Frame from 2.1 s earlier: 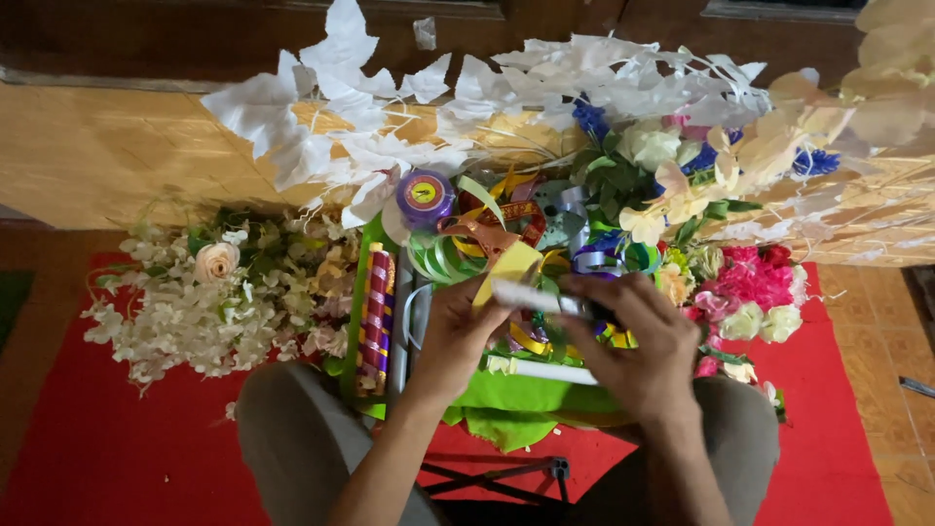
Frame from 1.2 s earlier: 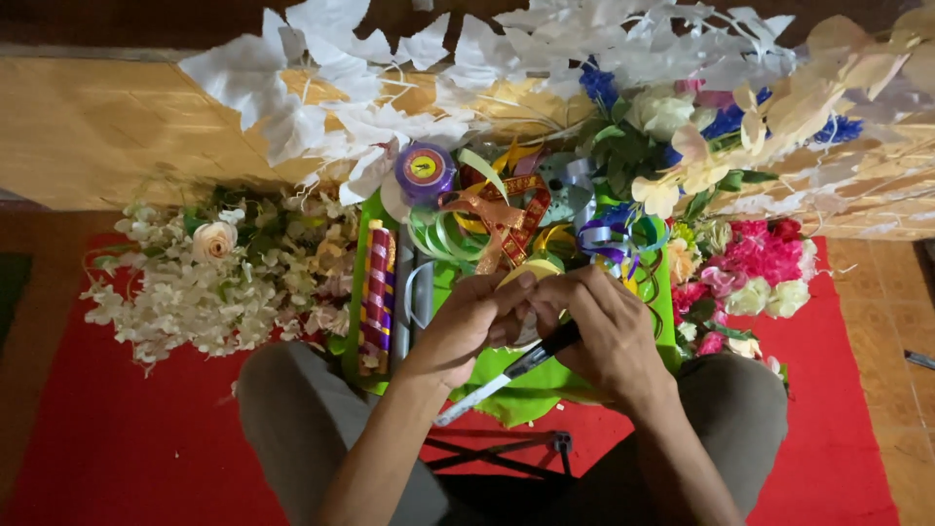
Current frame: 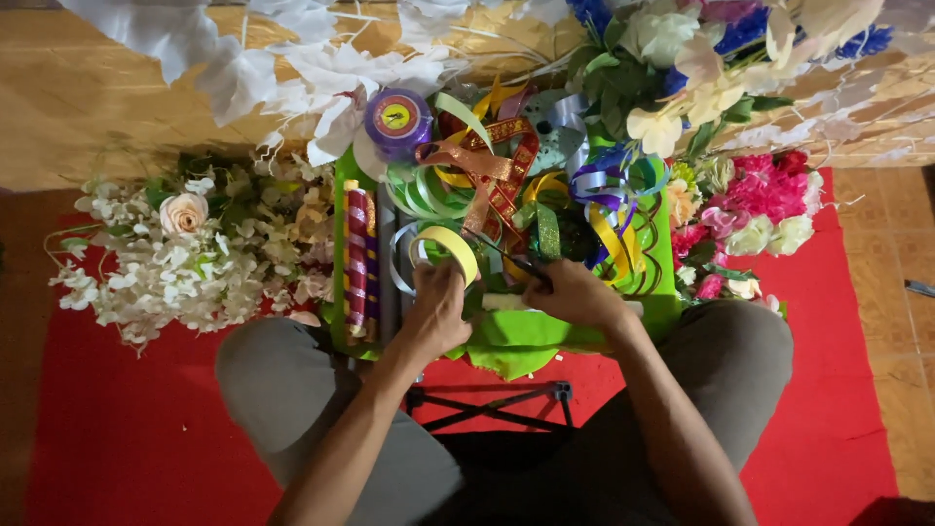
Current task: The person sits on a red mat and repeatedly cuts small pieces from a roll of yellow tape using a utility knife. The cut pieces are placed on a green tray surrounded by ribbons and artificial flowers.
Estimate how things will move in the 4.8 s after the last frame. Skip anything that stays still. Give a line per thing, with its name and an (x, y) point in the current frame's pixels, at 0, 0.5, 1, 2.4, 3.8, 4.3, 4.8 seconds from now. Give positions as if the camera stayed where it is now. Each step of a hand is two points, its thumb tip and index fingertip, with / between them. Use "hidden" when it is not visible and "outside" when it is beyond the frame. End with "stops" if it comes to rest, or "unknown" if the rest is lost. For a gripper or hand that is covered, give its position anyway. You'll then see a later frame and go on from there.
yellow tape roll: (444, 256) (450, 257) (451, 257) (462, 207) (456, 261) (466, 267) (472, 268)
black-handled knife: (514, 260) (516, 266) (523, 267) (553, 217) (539, 276) stops
left hand: (465, 318)/(469, 277) (469, 314)/(470, 281) (471, 309)/(467, 288) (506, 284)/(485, 233) (479, 297)/(474, 269) (483, 300)/(479, 276) (480, 294)/(483, 283)
right hand: (521, 299)/(544, 307) (517, 296)/(541, 300) (523, 297)/(534, 291) (503, 281)/(502, 263) (543, 308)/(550, 287) (539, 308)/(547, 292) (540, 308)/(544, 276)

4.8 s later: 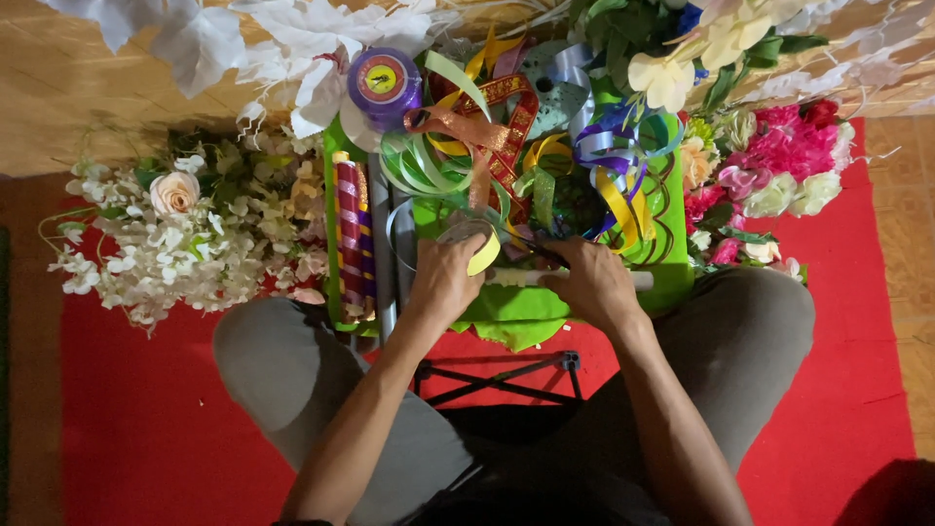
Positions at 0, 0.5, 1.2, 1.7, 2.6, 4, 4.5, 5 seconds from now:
yellow tape roll: (469, 243) (468, 245) (451, 230) (387, 198) (389, 201) (500, 146) (475, 165) (477, 172)
black-handled knife: (536, 250) (532, 251) (540, 248) (598, 210) (562, 223) (508, 357) (482, 374) (493, 382)
green glitter ribbon: (544, 196) (544, 196) (544, 196) (544, 196) (532, 194) (446, 30) stops
left hand: (478, 270)/(482, 257) (474, 274)/(481, 247) (492, 257)/(467, 234) (426, 224)/(427, 198) (430, 230)/(428, 204) (521, 228)/(538, 205) (504, 237)/(502, 253) (505, 244)/(503, 263)
right hand: (540, 282)/(545, 248) (541, 289)/(541, 246) (546, 285)/(553, 261) (573, 246)/(572, 242) (545, 237)/(559, 239) (543, 223)/(549, 211) (526, 242)/(524, 230) (541, 250)/(532, 235)

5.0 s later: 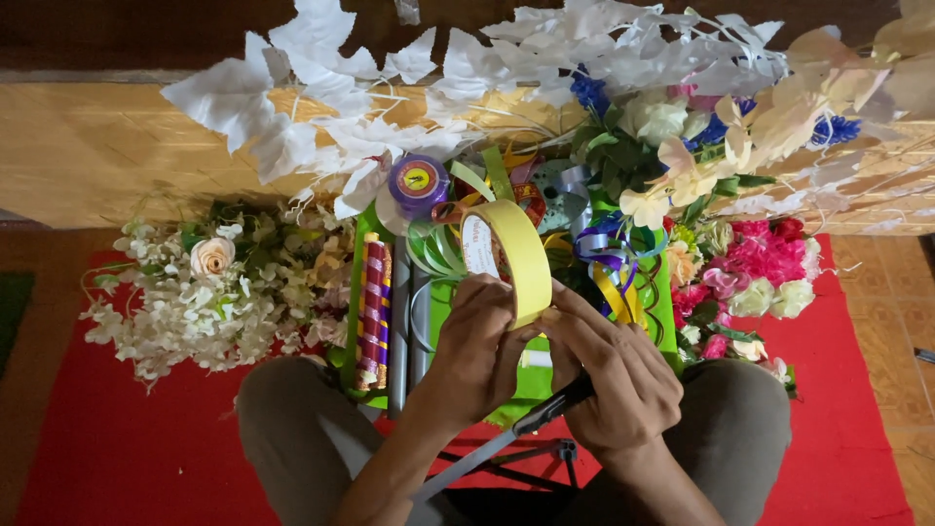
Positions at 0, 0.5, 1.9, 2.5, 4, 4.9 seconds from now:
yellow tape roll: (505, 263) (509, 265) (511, 268) (506, 271) (505, 279) (471, 264)
black-handled knife: (514, 432) (532, 407) (540, 388) (539, 395) (487, 433) (499, 391)
left hand: (525, 320)/(522, 336) (538, 326)/(523, 332) (533, 321)/(538, 306) (531, 322)/(530, 300) (519, 331)/(525, 340) (470, 284)/(522, 284)
right hand: (556, 326)/(549, 313) (558, 318)/(560, 312) (560, 309)/(564, 303) (542, 302)/(550, 292) (543, 335)/(537, 319) (499, 387)/(520, 311)

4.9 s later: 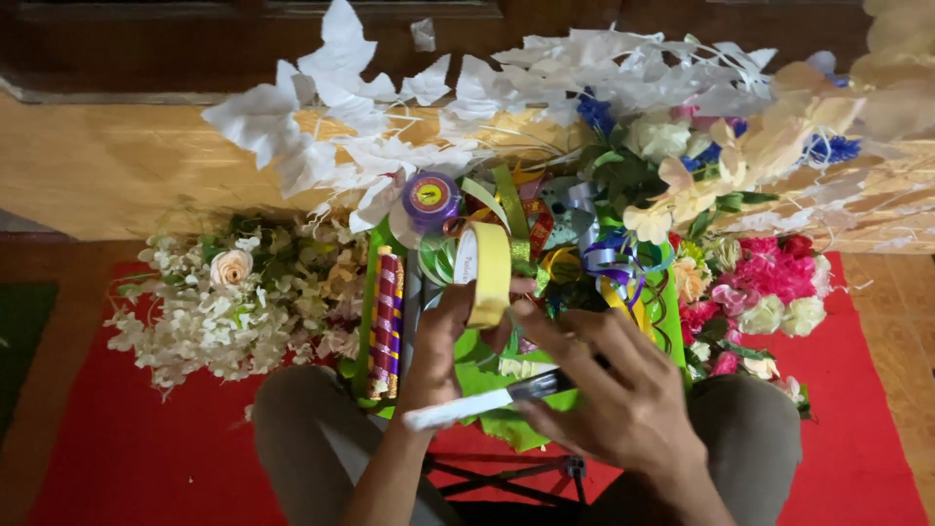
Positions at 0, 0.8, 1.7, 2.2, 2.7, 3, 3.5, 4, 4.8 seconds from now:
yellow tape roll: (482, 273) (467, 275) (483, 280) (480, 278) (488, 285) (516, 301) (515, 309) (452, 317) (462, 320)
black-handled knife: (508, 394) (524, 324) (516, 320) (526, 314) (552, 326) (535, 442) (508, 433) (556, 335) (542, 339)
left hand: (481, 292)/(531, 293) (480, 323)/(488, 346) (498, 316)/(511, 358) (489, 315)/(514, 342) (492, 308)/(515, 322) (507, 302)/(496, 358) (510, 299)/(510, 352) (492, 383)/(475, 341) (489, 375)/(490, 341)
right hand: (508, 391)/(528, 317) (553, 334)/(557, 304) (550, 332)/(551, 295) (557, 327)/(566, 289) (561, 324)/(566, 294) (529, 329)/(526, 321) (535, 318)/(523, 339) (562, 361)/(566, 361) (549, 361)/(569, 370)

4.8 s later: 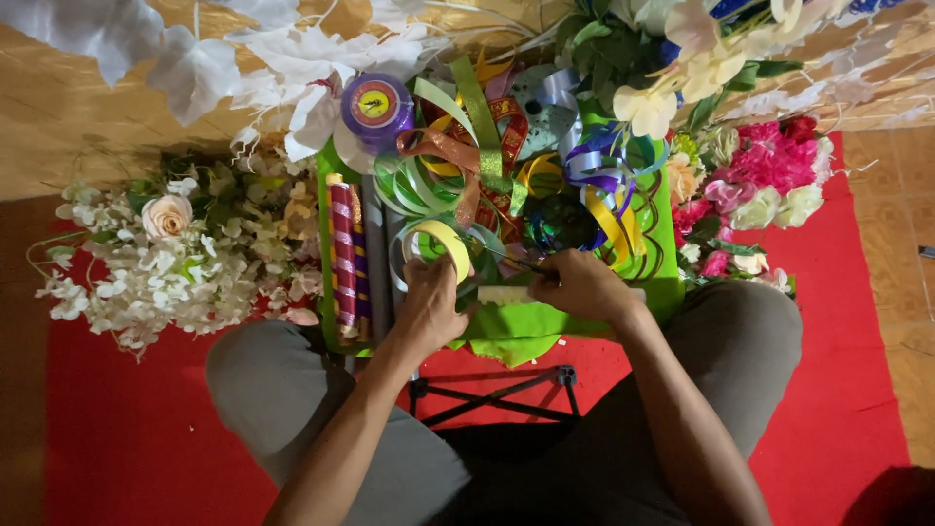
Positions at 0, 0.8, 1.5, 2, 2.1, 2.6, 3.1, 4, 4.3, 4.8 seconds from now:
yellow tape roll: (435, 253) (435, 254) (434, 253) (413, 248) (404, 245) (453, 236) (468, 229) (469, 235) (485, 235) (507, 241)
black-handled knife: (526, 264) (527, 266) (546, 249) (587, 229) (584, 225) (516, 409) (556, 477) (566, 483) (575, 479) (520, 410)
left hand: (471, 308)/(468, 273) (480, 306)/(468, 273) (478, 312)/(460, 274) (454, 308)/(439, 266) (452, 292)/(438, 264) (481, 305)/(472, 300) (497, 320)/(492, 303) (509, 317)/(494, 330) (518, 320)/(495, 331) (531, 329)/(535, 311)
right hand: (535, 288)/(556, 295) (523, 291)/(541, 289) (543, 282)/(550, 280) (580, 261)/(582, 283) (579, 260)/(587, 287) (496, 297)/(501, 250) (518, 325)/(528, 292) (533, 327)/(531, 314) (555, 309)/(564, 299) (570, 302)/(584, 288)

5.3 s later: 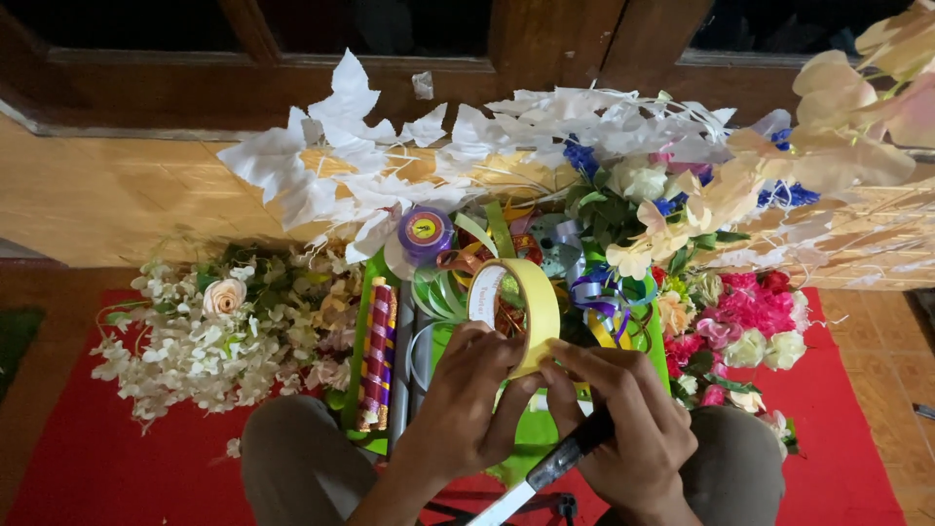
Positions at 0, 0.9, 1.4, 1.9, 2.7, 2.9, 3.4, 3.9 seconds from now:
yellow tape roll: (514, 317) (505, 327) (508, 326) (508, 326) (505, 321) (481, 316) (469, 310) (486, 318)
black-handled knife: (535, 481) (542, 465) (546, 476) (509, 495) (526, 496) (560, 423) (527, 365) (511, 359)
left hand: (534, 379)/(539, 352) (532, 378)/(538, 354) (533, 385)/(535, 369) (524, 380)/(515, 396) (509, 365)/(520, 396) (441, 366)/(514, 336) (458, 364)/(479, 343) (498, 349)/(506, 376)
right hand: (549, 373)/(559, 350) (548, 366)/(560, 338) (554, 362)/(556, 359) (541, 379)/(542, 367) (535, 375)/(528, 366) (580, 429)/(569, 335) (557, 379)/(558, 337) (542, 374)/(547, 333)

